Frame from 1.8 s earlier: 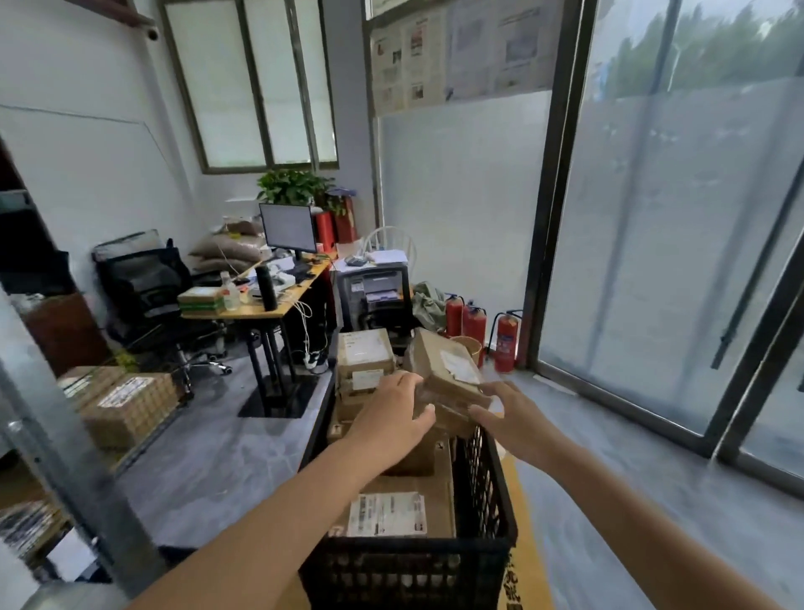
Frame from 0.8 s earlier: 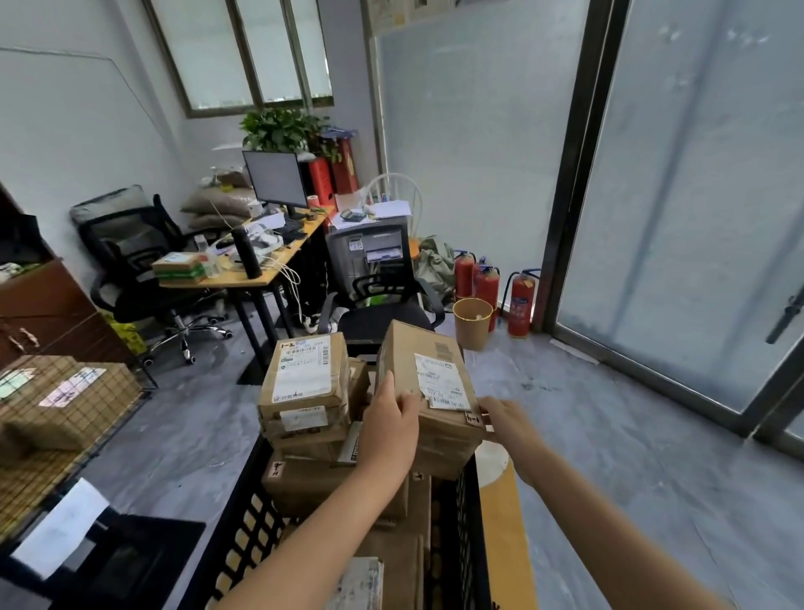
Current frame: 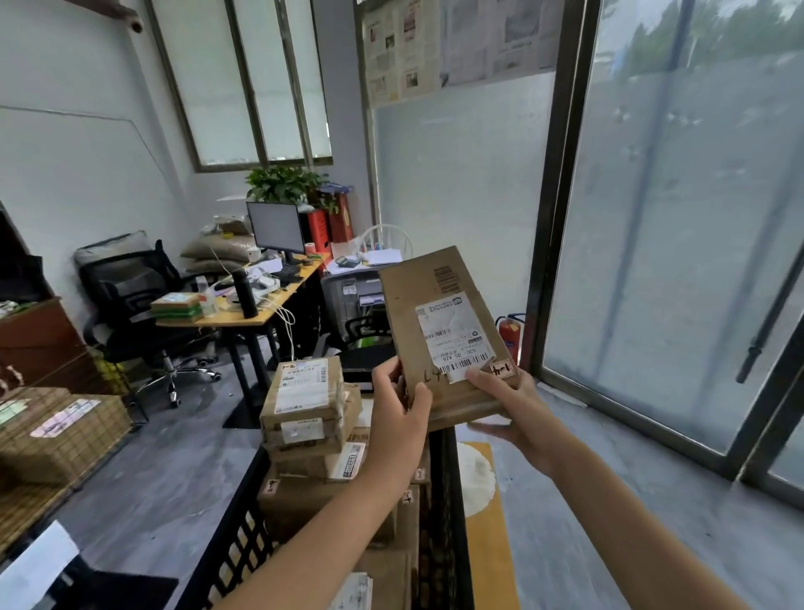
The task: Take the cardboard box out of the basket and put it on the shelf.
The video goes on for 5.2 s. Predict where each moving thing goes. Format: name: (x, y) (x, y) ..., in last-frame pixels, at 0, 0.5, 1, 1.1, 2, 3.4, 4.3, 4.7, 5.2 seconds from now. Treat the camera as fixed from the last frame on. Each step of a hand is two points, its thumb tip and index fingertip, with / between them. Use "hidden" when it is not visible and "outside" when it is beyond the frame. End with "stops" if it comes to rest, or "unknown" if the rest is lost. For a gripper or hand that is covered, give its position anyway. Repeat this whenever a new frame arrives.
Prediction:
tall cardboard box marked 1-4: (446, 337) (509, 402) (503, 411) (479, 392) (415, 337) hidden hidden hidden hidden
left hand: (425, 383)/(409, 357) (480, 361)/(460, 289) (496, 404)/(477, 332) (478, 374)/(456, 321) (374, 383)/(341, 340) unknown
right hand: (463, 380)/(485, 360) (514, 373)/(536, 268) (512, 351)/(502, 273) (516, 326)/(515, 256) (429, 358)/(415, 324) unknown

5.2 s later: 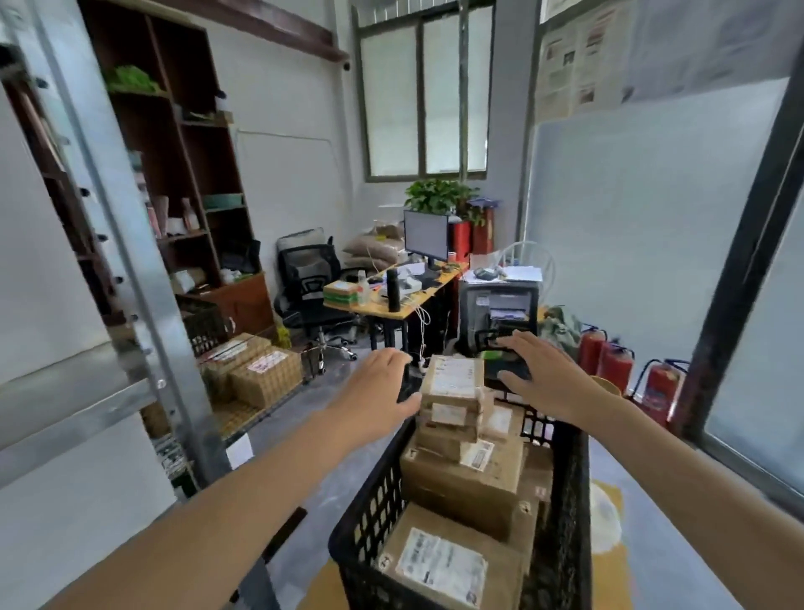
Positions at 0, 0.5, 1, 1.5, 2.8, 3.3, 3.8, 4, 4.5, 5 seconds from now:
small cardboard box marked 1-2: (452, 390) (452, 390) (455, 385) (391, 386) hidden hidden hidden hidden hidden hidden
left hand: (423, 387)/(411, 350) (428, 377)/(412, 359) (426, 383)/(425, 401) (361, 402)/(354, 391) unknown
right hand: (497, 371)/(494, 338) (477, 372)/(486, 372) (460, 390)/(464, 405) (407, 432)/(407, 397) unknown

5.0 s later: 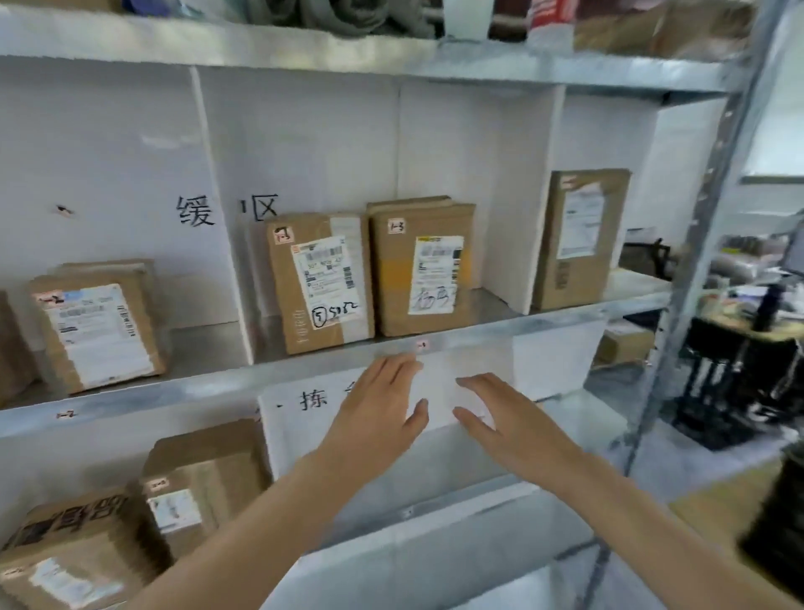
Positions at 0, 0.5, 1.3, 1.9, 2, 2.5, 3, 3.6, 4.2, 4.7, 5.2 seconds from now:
small cardboard box marked 1-4 and 5082: outside outside outside outside outside outside outside (686, 288) (626, 248) stops
left hand: (426, 391)/(423, 352) outside outside outside outside outside outside/(784, 328) (668, 320)/(645, 299) (629, 295)/(614, 275) (663, 314)/(660, 291) outside
right hand: (454, 405)/(453, 377) outside outside outside outside outside outside (682, 324)/(677, 306) (630, 275)/(625, 258) (653, 295)/(655, 268) outside

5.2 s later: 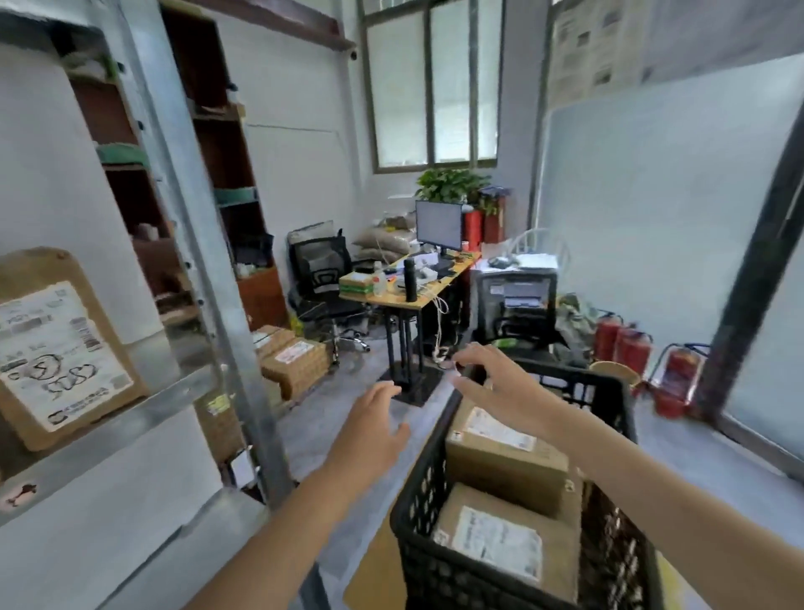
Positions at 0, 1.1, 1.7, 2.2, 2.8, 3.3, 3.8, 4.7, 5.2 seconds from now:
cardboard box marked 2-4: (506, 453) (513, 448) (525, 431) (504, 372) (324, 444) (142, 586) outside outside outside
left hand: (408, 412)/(400, 379) (476, 451)/(469, 473) (498, 437)/(484, 471) (484, 373)/(471, 358) (283, 477)/(258, 450) outside outside outside (333, 487)/(329, 459)
right hand: (452, 375)/(451, 355) (524, 418)/(534, 431) (541, 418)/(540, 412) (538, 380)/(531, 362) (353, 476)/(362, 397) outside outside/(139, 584) outside/(195, 571) (363, 476)/(358, 442)

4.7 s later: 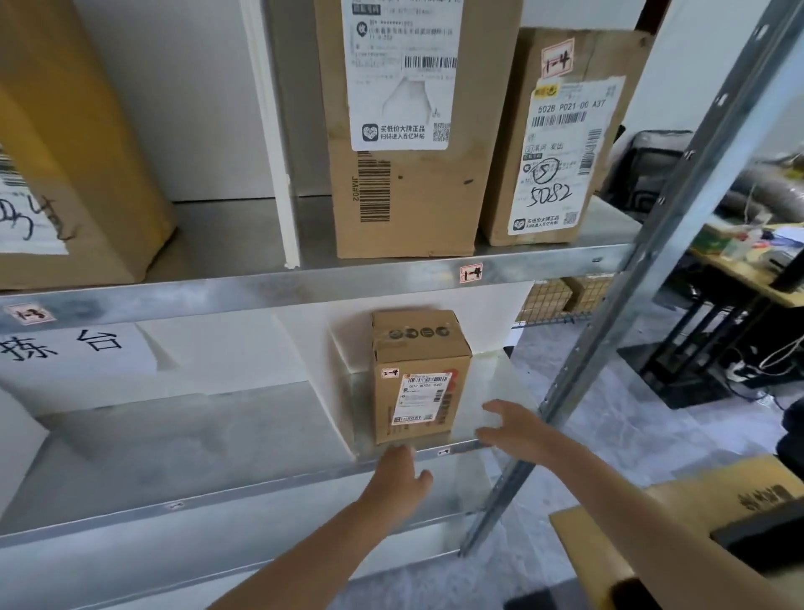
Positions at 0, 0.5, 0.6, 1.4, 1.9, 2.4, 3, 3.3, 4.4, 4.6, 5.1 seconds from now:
cardboard box marked 2-3: outside outside outside outside outside outside outside outside (86, 487) (81, 441) (61, 432)
left hand: (428, 465)/(417, 453) (688, 459)/(688, 425) (766, 502)/(770, 465) outside/(796, 579) outside/(802, 597) outside outside (787, 505)/(711, 455) (12, 560)/(15, 508) (35, 497)/(35, 461) (32, 474)/(35, 456)
right hand: (473, 430)/(482, 402) (727, 477)/(730, 434) outside outside outside outside outside outside (139, 534)/(180, 438) (135, 485)/(171, 405) (118, 483)/(151, 410)

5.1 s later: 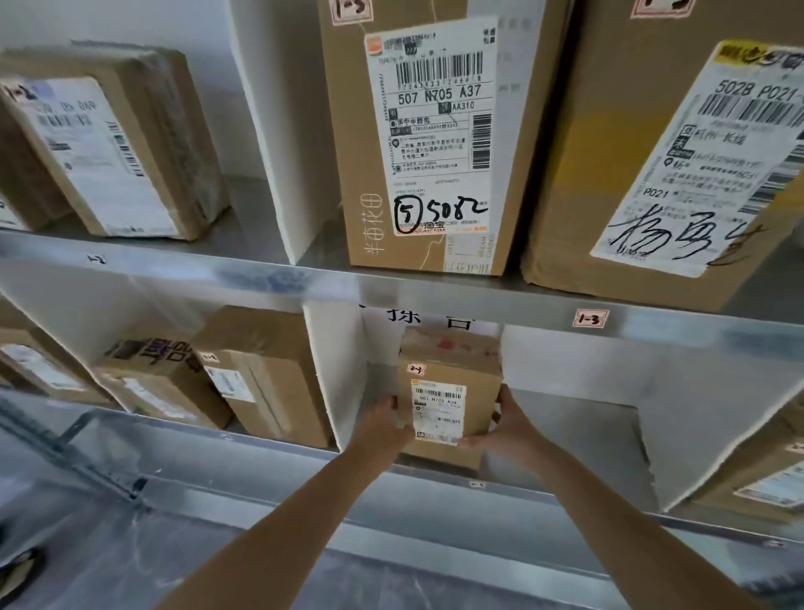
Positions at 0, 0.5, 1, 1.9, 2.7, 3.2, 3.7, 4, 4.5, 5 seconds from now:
cardboard box marked 2-3: (447, 396) (435, 405) (430, 415) stops
left hand: (412, 422)/(403, 404) (391, 440)/(387, 419) (499, 488)/(492, 453) unknown
right hand: (459, 451)/(479, 391) (444, 465)/(468, 416) (559, 506)/(565, 468) unknown

